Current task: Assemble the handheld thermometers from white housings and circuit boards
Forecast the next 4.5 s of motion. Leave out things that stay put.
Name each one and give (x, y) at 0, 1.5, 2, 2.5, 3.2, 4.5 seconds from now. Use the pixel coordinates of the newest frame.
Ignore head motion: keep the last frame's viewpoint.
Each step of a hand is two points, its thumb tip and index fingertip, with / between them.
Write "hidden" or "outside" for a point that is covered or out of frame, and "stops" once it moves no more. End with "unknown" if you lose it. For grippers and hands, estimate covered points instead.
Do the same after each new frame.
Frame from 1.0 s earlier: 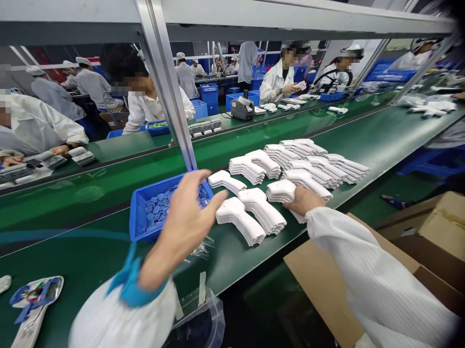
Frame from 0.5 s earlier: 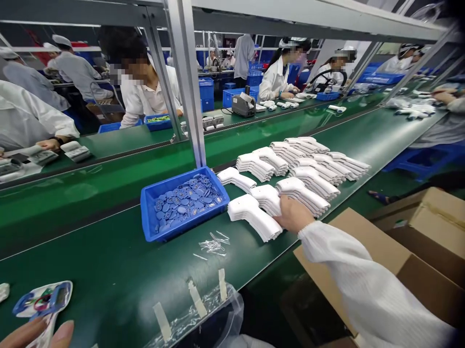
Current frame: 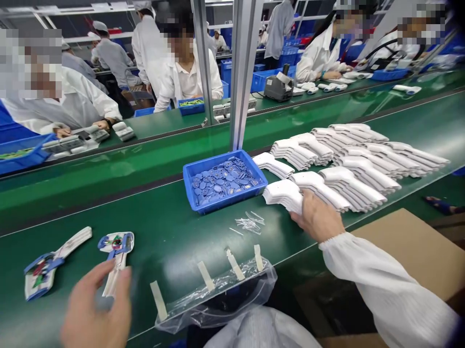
open thermometer housing with circuit board: (116, 256) (163, 255) (223, 246) (279, 237) (220, 274) (191, 257)
white housing cover: (286, 190) (286, 190) (286, 190) (286, 190) (286, 190) (226, 244)
left hand: (141, 268)/(135, 258) (161, 278)/(159, 276) (195, 235)/(197, 236) (234, 226)/(241, 222) (232, 284)/(227, 273) (188, 239)/(203, 246)
right hand: (296, 211)/(303, 198) (177, 285)/(178, 264) unknown

